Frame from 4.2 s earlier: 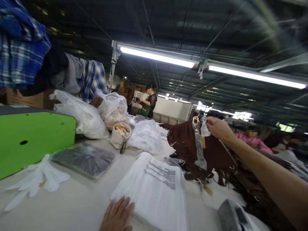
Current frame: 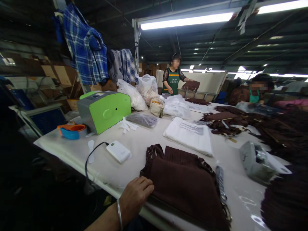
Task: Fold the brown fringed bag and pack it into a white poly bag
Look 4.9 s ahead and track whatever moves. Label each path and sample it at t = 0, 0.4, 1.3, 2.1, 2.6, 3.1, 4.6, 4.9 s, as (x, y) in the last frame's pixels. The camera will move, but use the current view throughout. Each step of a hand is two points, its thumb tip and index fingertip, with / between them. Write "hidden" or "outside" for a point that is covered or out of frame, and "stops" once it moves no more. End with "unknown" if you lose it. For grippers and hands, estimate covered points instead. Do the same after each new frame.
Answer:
brown fringed bag: (183, 186) (178, 179) (170, 167) (170, 174) (172, 177) (177, 174) (183, 181) (184, 182)
left hand: (149, 195)/(156, 190) (140, 163)/(140, 165) (145, 170)/(144, 170) (153, 153)/(153, 153) (150, 160)/(150, 159) (153, 170)/(153, 166) (153, 181)/(159, 173) (163, 201)/(162, 183)

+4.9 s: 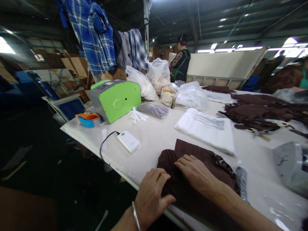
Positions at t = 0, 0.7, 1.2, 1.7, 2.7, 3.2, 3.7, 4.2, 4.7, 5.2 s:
brown fringed bag: (197, 182) (198, 182) (195, 183) (193, 184) (194, 184) (201, 186) (200, 187) (193, 185) (193, 187) (194, 189)
left hand: (172, 197)/(172, 179) (168, 168)/(172, 166) (163, 159)/(167, 159) (167, 161)/(169, 161) (171, 163)/(171, 149) (187, 176)/(185, 156) (189, 168)/(189, 152) (180, 171)/(184, 170) (169, 163)/(183, 158) (176, 160)/(181, 162)
right hand: (180, 170)/(177, 171) (186, 165)/(183, 164) (182, 173)/(182, 172) (185, 170)/(182, 170) (194, 169)/(193, 176) (202, 150)/(198, 149) (195, 151)/(194, 148) (208, 204)/(194, 191) (232, 200)/(209, 180) (183, 170)/(179, 156)

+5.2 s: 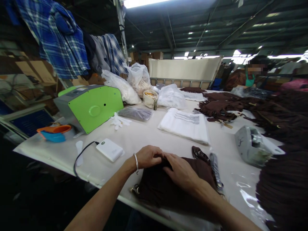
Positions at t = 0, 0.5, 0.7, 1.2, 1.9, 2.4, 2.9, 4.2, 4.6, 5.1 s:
left hand: (159, 160)/(164, 160) (153, 161)/(157, 150) (156, 158)/(156, 156) (156, 160)/(159, 158) (164, 159)/(168, 160) (159, 140)/(159, 143) (155, 147)/(163, 143) (148, 166)/(151, 165) (150, 173)/(155, 171) (146, 174)/(151, 163)
right hand: (166, 168)/(162, 155) (167, 160)/(162, 160) (166, 157)/(162, 149) (164, 146)/(164, 152) (167, 141)/(167, 145) (165, 142)/(165, 147) (163, 146)/(164, 150) (160, 163)/(158, 160) (157, 163)/(154, 164) (147, 196)/(148, 194)

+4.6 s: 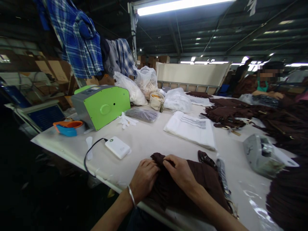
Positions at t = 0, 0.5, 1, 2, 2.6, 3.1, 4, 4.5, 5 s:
brown fringed bag: (185, 186) (184, 186) (180, 181) (178, 166) stops
left hand: (157, 173)/(162, 171) (154, 173)/(159, 162) (163, 212)/(173, 178) (161, 166)/(162, 168) (167, 157)/(166, 158) (156, 162)/(158, 162) (160, 166)/(162, 160) (148, 171)/(150, 169) (148, 167)/(148, 171)
right hand: (164, 163)/(161, 164) (155, 194)/(155, 193) (197, 207)/(190, 175) (180, 179)/(178, 162) (171, 155)/(170, 157) (172, 158)/(169, 158) (174, 159)/(171, 159) (174, 160)/(170, 156) (166, 170)/(167, 174)

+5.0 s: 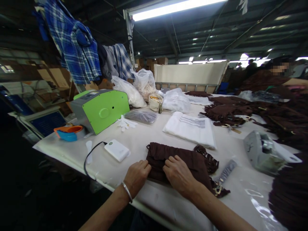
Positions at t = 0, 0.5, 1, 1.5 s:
left hand: (147, 169)/(148, 173) (151, 156)/(157, 153) (144, 158)/(150, 158) (168, 175)/(170, 155)
right hand: (165, 171)/(166, 175) (177, 167)/(175, 164) (182, 163)/(181, 167) (198, 164)/(193, 162)

